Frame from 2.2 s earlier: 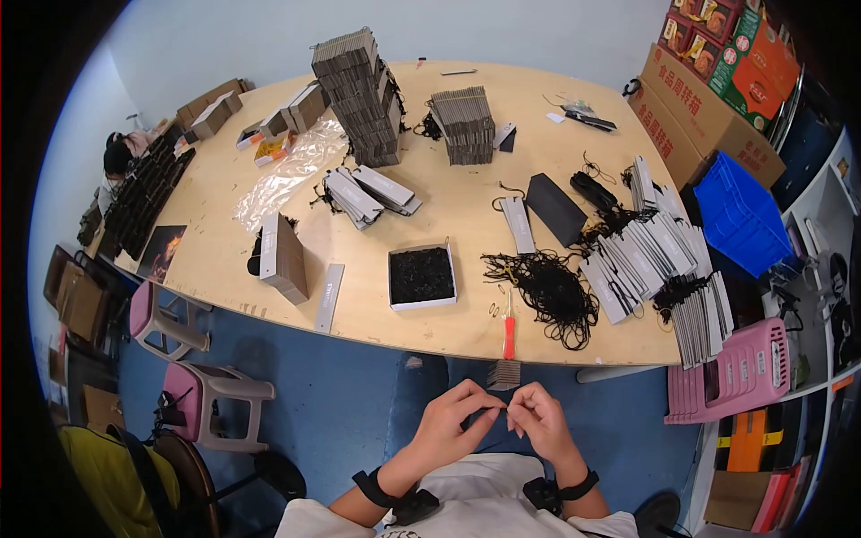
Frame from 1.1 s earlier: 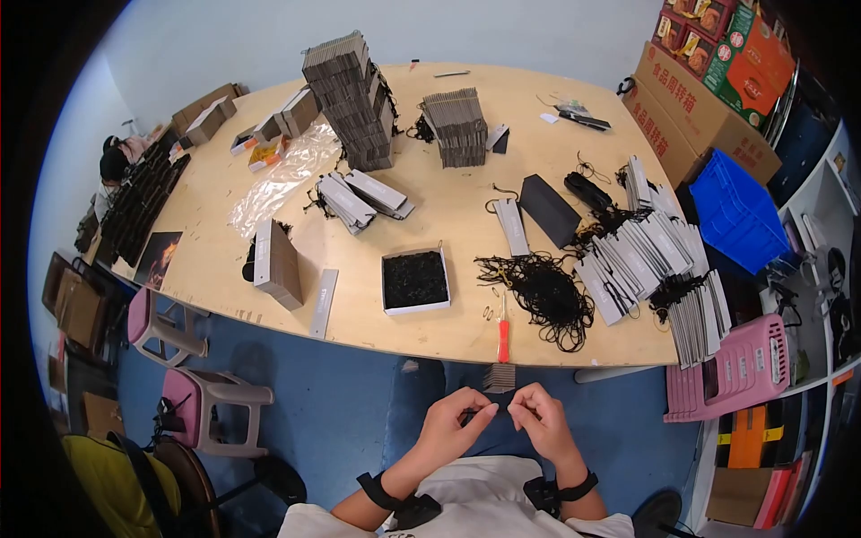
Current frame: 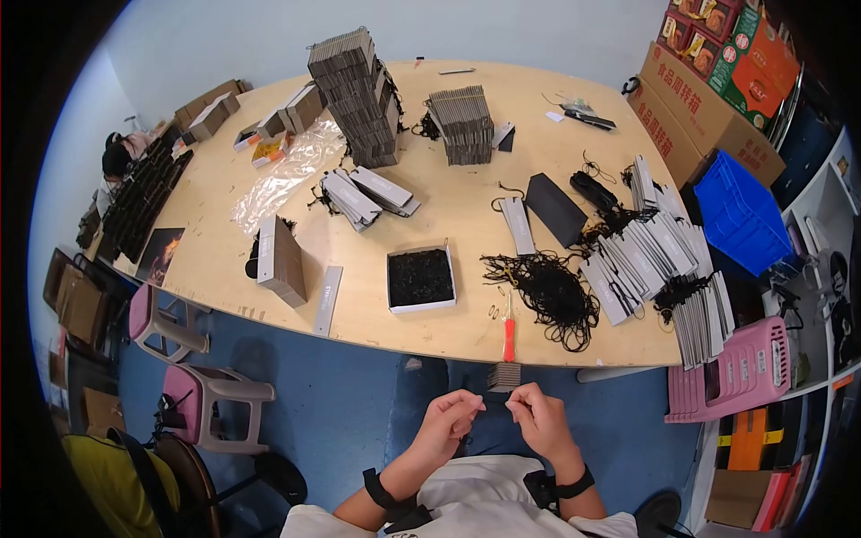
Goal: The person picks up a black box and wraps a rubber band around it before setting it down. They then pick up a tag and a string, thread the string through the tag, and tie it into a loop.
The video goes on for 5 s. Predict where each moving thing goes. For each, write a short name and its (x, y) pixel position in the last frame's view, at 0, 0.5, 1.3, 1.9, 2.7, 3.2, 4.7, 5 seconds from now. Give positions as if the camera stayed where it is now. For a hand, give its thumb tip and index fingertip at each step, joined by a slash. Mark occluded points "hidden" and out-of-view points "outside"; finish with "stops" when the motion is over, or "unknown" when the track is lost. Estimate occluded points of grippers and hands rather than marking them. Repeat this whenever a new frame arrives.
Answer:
left hand: (475, 402)/(484, 404) (494, 412)/(497, 413) (490, 409)/(493, 419) (491, 407)/(495, 411) (492, 404)/(496, 413) (493, 410)/(500, 417) (494, 409)/(495, 403) (494, 408)/(492, 401)

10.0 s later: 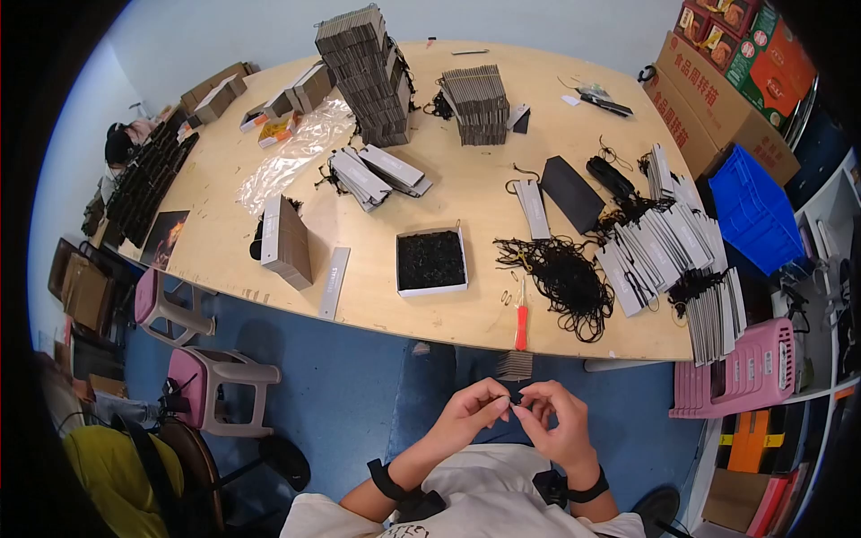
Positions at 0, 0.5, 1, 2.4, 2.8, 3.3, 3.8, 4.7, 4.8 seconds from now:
left hand: (505, 399)/(509, 403) (507, 395)/(510, 399) (504, 392)/(509, 394) (507, 404)/(512, 401) (502, 405)/(506, 401) (502, 405)/(507, 400) (508, 403)/(502, 384) (510, 408)/(512, 407) (514, 411)/(515, 410)
right hand: (523, 405)/(525, 396) (525, 408)/(523, 402) (520, 410)/(516, 399) (538, 399)/(536, 388) (528, 405)/(530, 385) (543, 395)/(542, 390) (539, 398)/(545, 395) (533, 403)/(539, 402) (530, 406)/(537, 404)

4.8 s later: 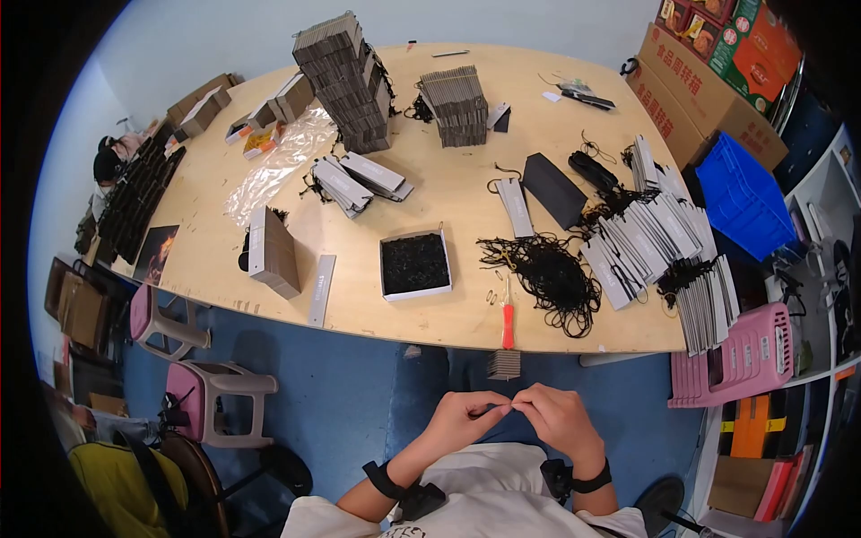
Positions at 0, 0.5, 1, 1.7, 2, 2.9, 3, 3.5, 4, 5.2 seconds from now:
left hand: (503, 410)/(505, 409) (500, 407)/(501, 408) (491, 393)/(496, 394) (499, 405)/(501, 401) (499, 409)/(504, 408) (498, 420)/(503, 416) (496, 418)/(501, 415) (498, 415)/(503, 413) (497, 414)/(502, 414) (499, 398)/(497, 389)

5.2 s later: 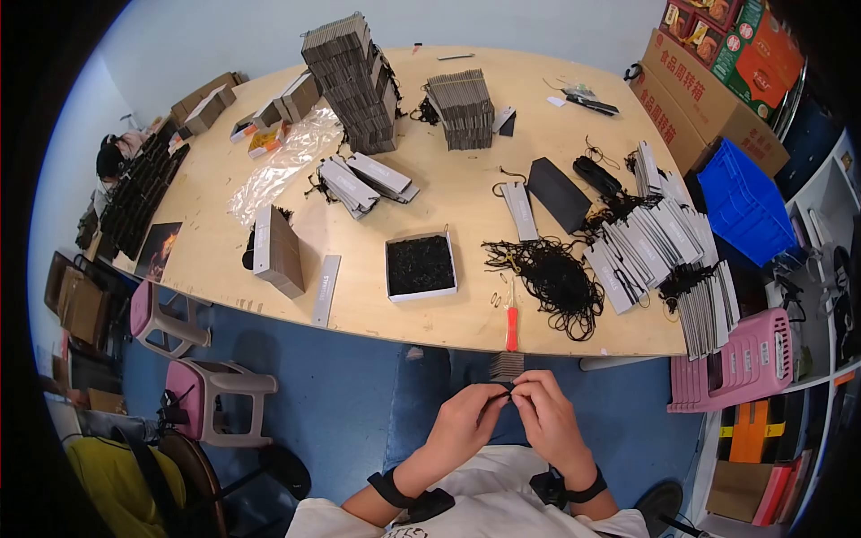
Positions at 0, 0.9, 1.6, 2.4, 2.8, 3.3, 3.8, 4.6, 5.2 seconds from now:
black string: (509, 393) (509, 399) (506, 397) (510, 410) (509, 412) (510, 415) stops
left hand: (503, 400)/(501, 390) (504, 402)/(507, 397) (504, 402)/(507, 400) (504, 408)/(506, 410) (502, 411)/(505, 413) (506, 412)/(508, 418) (503, 411)/(504, 415) (506, 411)/(509, 414) (508, 415)/(508, 424)
right hand: (517, 398)/(520, 393) (523, 398)/(523, 397) (520, 406)/(517, 398) (522, 411)/(522, 409) (520, 411)/(520, 411) (520, 416)/(521, 414) (519, 417)/(520, 412) (525, 416)/(527, 411) (515, 423)/(518, 415)

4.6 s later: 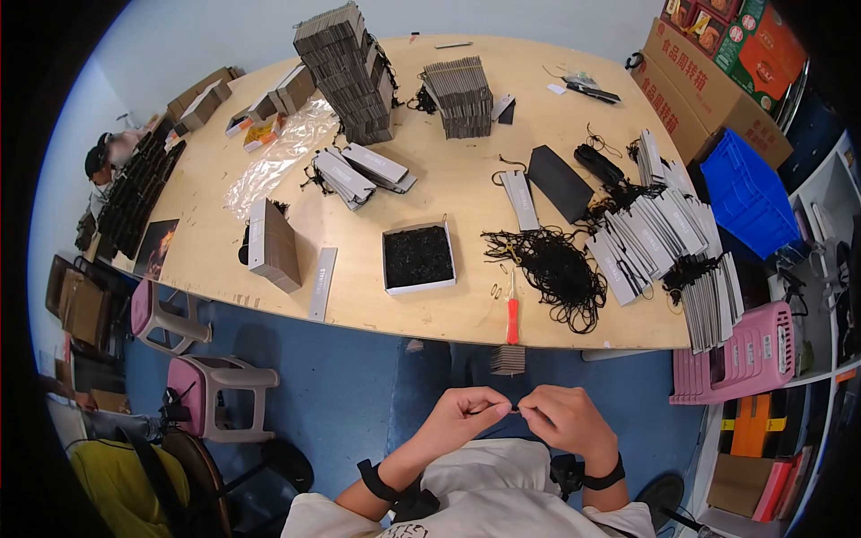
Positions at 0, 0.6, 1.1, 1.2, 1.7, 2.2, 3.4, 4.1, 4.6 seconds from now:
left hand: (506, 407)/(510, 410) (509, 411)/(508, 420) (508, 409)/(507, 417) (508, 410)/(508, 416) (510, 409)/(512, 407) (510, 409)/(512, 408) (512, 413)/(510, 408) (513, 428)/(514, 420) (514, 419)/(518, 414)
right hand: (526, 412)/(528, 407) (516, 419)/(519, 411) (519, 420)/(520, 405) (524, 413)/(525, 399) (526, 411)/(527, 404) (526, 410)/(528, 403) (524, 412)/(528, 408) (524, 414)/(530, 409) (541, 404)/(539, 396)

